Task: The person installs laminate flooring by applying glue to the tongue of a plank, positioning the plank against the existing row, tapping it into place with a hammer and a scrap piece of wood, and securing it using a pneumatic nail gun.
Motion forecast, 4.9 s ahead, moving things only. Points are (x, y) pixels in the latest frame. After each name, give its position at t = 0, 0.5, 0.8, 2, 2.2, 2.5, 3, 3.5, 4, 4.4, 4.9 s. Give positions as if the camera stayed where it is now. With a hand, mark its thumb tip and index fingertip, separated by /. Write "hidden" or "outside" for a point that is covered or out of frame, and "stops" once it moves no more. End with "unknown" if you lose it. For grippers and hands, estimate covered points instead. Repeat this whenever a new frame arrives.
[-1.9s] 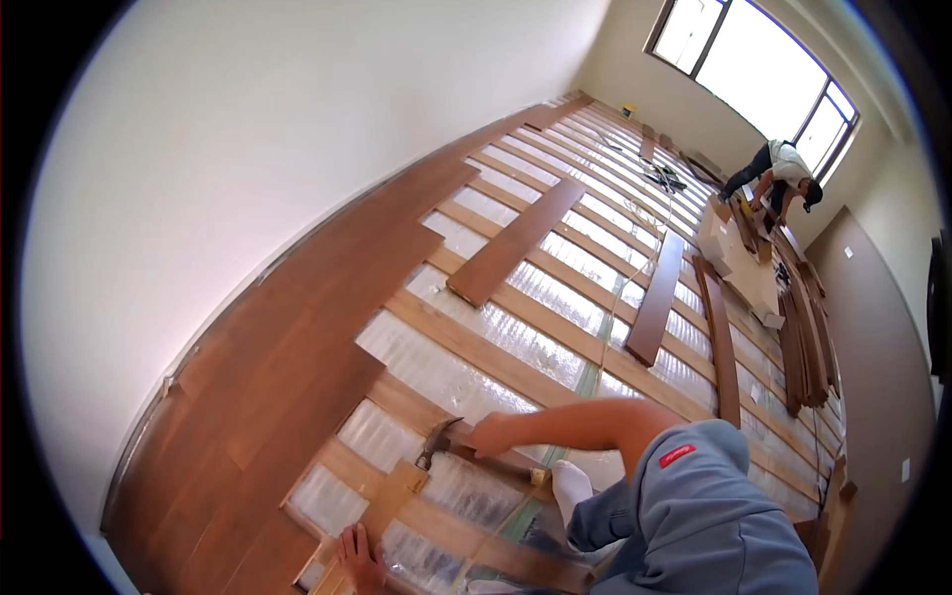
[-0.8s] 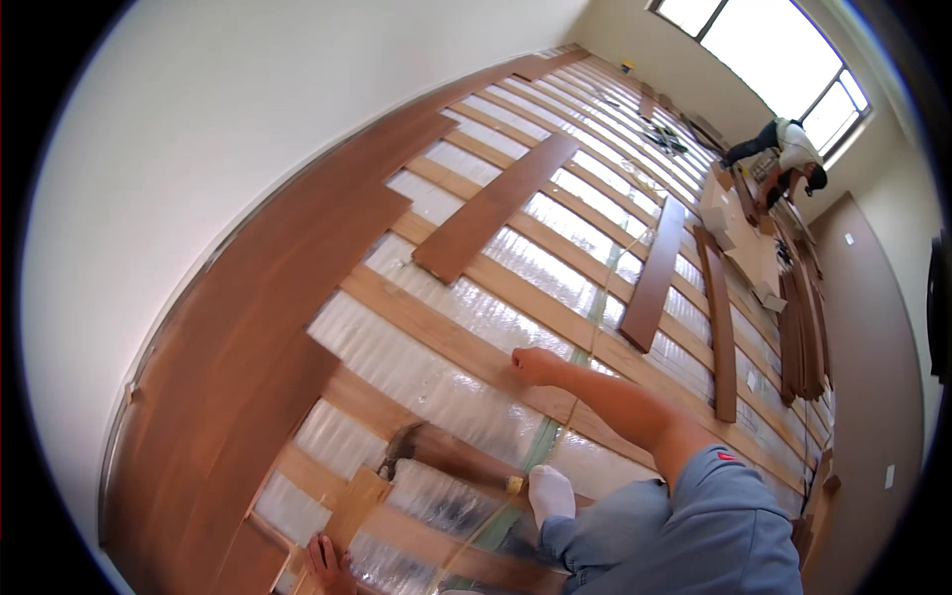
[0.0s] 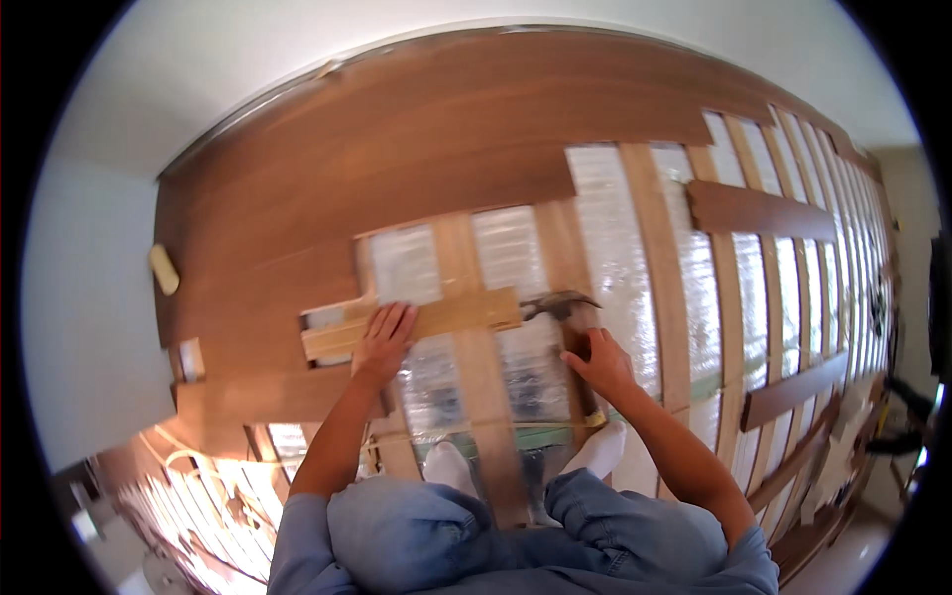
claw hammer: (573, 339) (615, 325) (646, 315) (599, 326) (634, 324) (624, 314) (643, 315) (633, 313) (603, 312) (621, 314) (590, 320)
long light scrap wood strip: (414, 321) (414, 325) (415, 320) (409, 323) (412, 319) (406, 319) (404, 314) (401, 311) stops
left hand: (411, 344)/(415, 307) (422, 341)/(426, 311) (421, 336)/(424, 306) (412, 334)/(416, 306) (412, 331)/(419, 303) (404, 335)/(416, 306) (411, 328)/(418, 297) (408, 325)/(417, 297) (411, 324)/(420, 294) stops
right hand: (569, 355)/(587, 337) (596, 338)/(601, 335) (622, 314)/(628, 321) (576, 335)/(584, 335) (607, 318)/(613, 323) (599, 316)/(606, 319) (615, 311)/(621, 316) (599, 317)/(605, 320) (580, 326)/(587, 330) (590, 319)/(597, 323) (560, 330)/(566, 329)

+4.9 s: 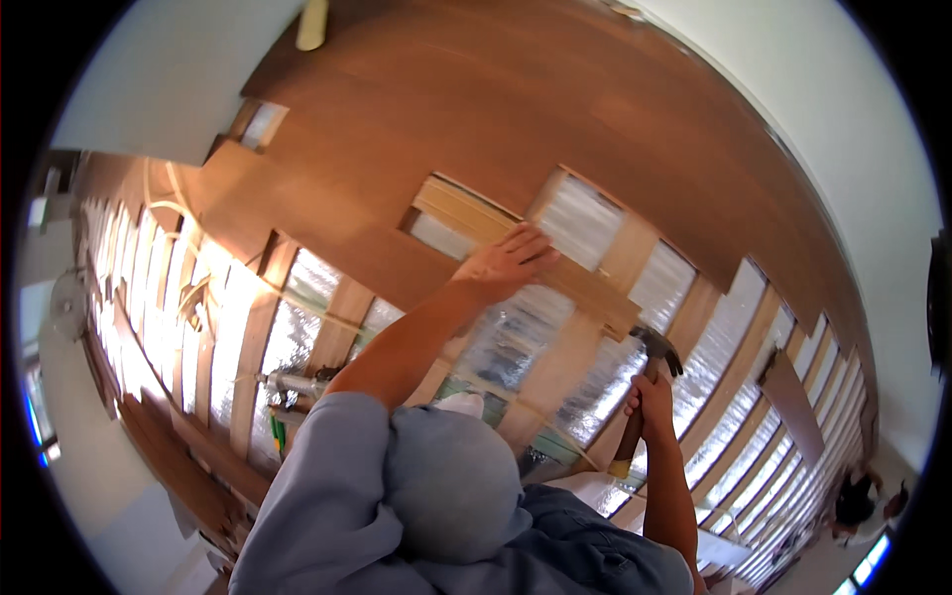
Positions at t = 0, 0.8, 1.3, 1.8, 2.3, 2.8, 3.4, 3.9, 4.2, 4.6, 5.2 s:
claw hammer: (647, 381) (641, 384) (645, 374) (654, 373) (665, 376) (671, 379) (644, 395) (668, 438) (646, 409) (668, 425) (612, 395)
long light scrap wood strip: (531, 254) (528, 260) (522, 257) (521, 252) (518, 250) (522, 244) (517, 246) (507, 268) (512, 268) (507, 276) (505, 275)
left hand: (536, 281)/(555, 254) (527, 278)/(547, 250) (525, 279)/(537, 251) (526, 269)/(539, 245) (527, 266)/(538, 244) (536, 265)/(542, 241) (538, 276)/(544, 241) (525, 304)/(534, 263) (514, 295)/(530, 261) (499, 288)/(520, 260) (502, 282)/(522, 257)
right hand: (635, 375)/(639, 378) (635, 379)/(639, 384) (630, 370)/(637, 375) (642, 373)/(648, 373) (657, 373)/(660, 378) (658, 370)/(659, 377) (634, 392)/(640, 395) (656, 436)/(664, 436) (635, 410)/(640, 410) (664, 411)/(663, 417) (617, 402)/(619, 404)

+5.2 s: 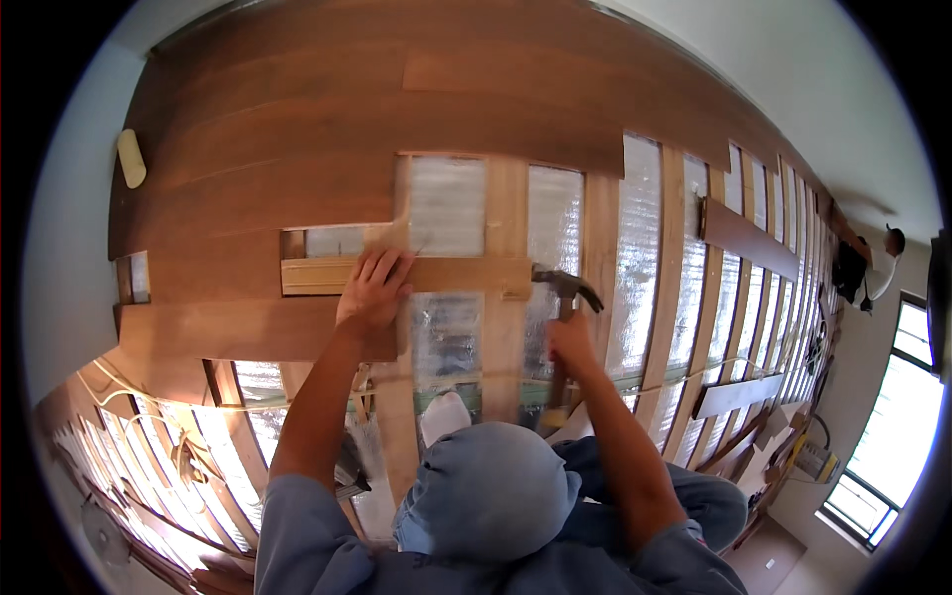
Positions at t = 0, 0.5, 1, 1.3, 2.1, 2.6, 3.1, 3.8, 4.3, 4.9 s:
long light scrap wood strip: (406, 275) (402, 274) (398, 276) (394, 276) (395, 278) (404, 275) (389, 278) stops
left hand: (408, 283)/(412, 251) (404, 285)/(410, 255) (395, 287)/(404, 259) (390, 284)/(399, 254) (385, 283)/(395, 254) (394, 279)/(403, 253) (377, 284)/(389, 254) (388, 274)/(393, 250) (358, 229)/(347, 195) (373, 227)/(355, 190)
right hand: (573, 323)/(577, 324) (560, 320)/(566, 320) (568, 317)/(575, 317) (545, 321)/(552, 323) (542, 326)/(548, 327) (551, 327)/(559, 326) (566, 324)/(572, 321) (549, 318)/(555, 318) (545, 329)/(551, 331) (546, 323)/(552, 327)

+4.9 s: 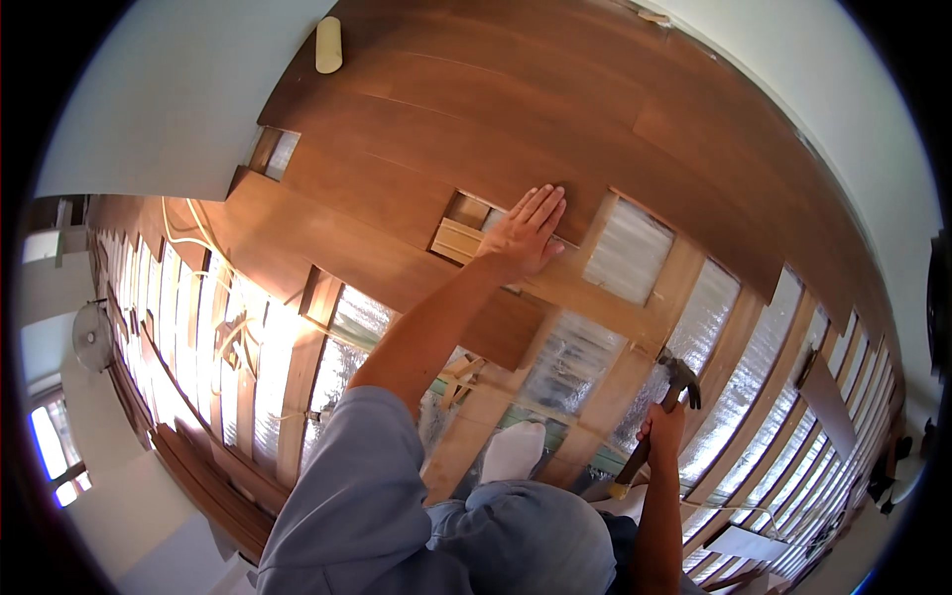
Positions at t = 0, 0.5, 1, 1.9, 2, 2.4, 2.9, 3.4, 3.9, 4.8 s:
claw hammer: (665, 411) (675, 394) (692, 420) (659, 390) (663, 392) (654, 394) (662, 393) (688, 391) (694, 400) (685, 404)
left hand: (561, 241)/(559, 199) (549, 226)/(556, 190) (546, 219)/(561, 190) (543, 214)/(558, 188) unknown
right hand: (653, 405)/(656, 411) (661, 391)/(666, 396) (686, 410)/(686, 410) (684, 393)/(683, 398) (673, 392)/(675, 395) (679, 395)/(679, 401) (660, 391)/(665, 390) (680, 387)/(682, 395) (683, 389)/(685, 399) (676, 387)/(679, 392)

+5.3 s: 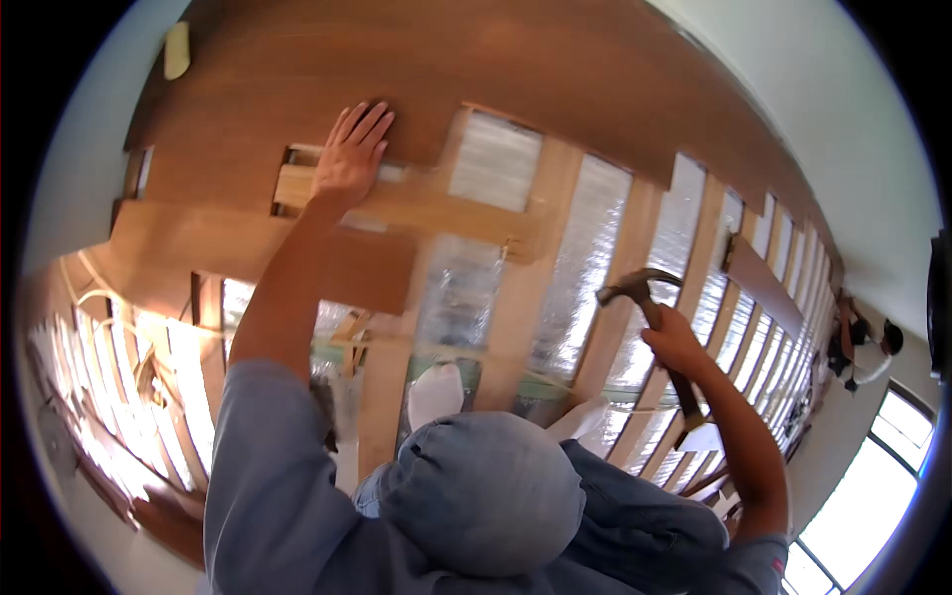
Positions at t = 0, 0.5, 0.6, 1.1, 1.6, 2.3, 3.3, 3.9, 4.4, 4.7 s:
claw hammer: (659, 327) (602, 318) (600, 320) (596, 315) (597, 322) (597, 322) (599, 325) (637, 293) (617, 299) (608, 279)
small wood chip: (519, 251) (519, 251) (519, 251) (540, 295) (537, 300) (629, 39) stops
left hand: (375, 140)/(385, 113) (422, 208)/(430, 185) (472, 247)/(483, 225) (515, 302)/(521, 280) (491, 299)/(486, 308) (321, 375)/(324, 374) (435, 239)/(435, 189) (432, 231)/(431, 185) (431, 230)/(429, 184) (423, 234)/(421, 188)
right hand: (638, 329)/(644, 326) (596, 328)/(604, 324) (594, 328)/(607, 324) (596, 332)/(610, 322) (504, 304)/(506, 300) (613, 191)/(601, 187) (591, 332)/(596, 317) (630, 279)/(630, 288) (605, 275)/(606, 285) (602, 269)/(605, 276)

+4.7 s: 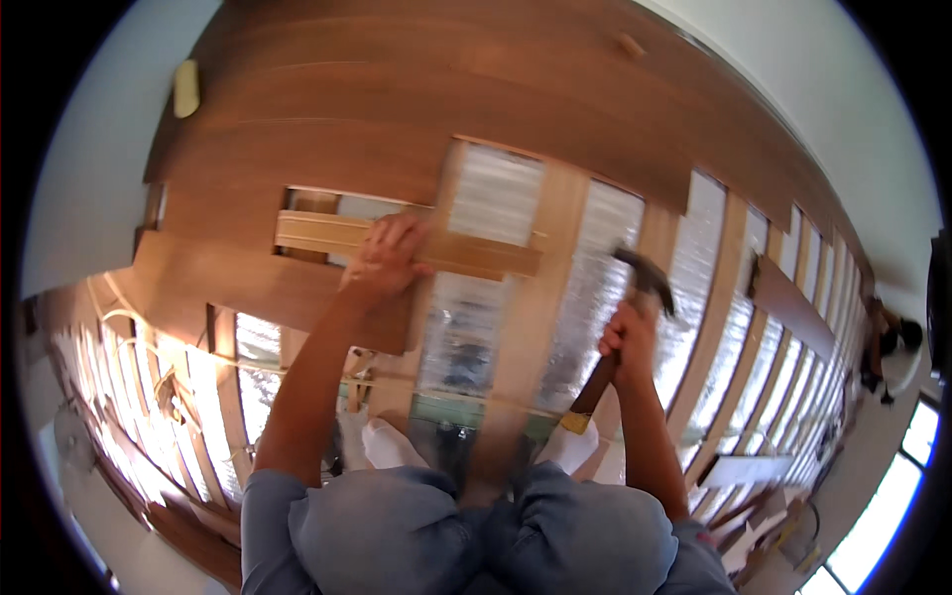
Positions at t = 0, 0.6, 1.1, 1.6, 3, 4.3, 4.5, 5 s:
claw hammer: (628, 320) (589, 321) (608, 328) (625, 336) (589, 330) (610, 345) (487, 355) (579, 331)
long light scrap wood strip: (408, 245) (417, 242) (406, 242) (415, 230) (411, 237) (414, 229) (414, 226) (410, 236)
right hand: (623, 308)/(626, 316) (588, 310)/(592, 315) (599, 318)/(605, 324) (614, 309)/(618, 317) (583, 316)/(586, 320) (596, 318)/(598, 324) (484, 363)/(491, 358) (574, 318)/(583, 323)

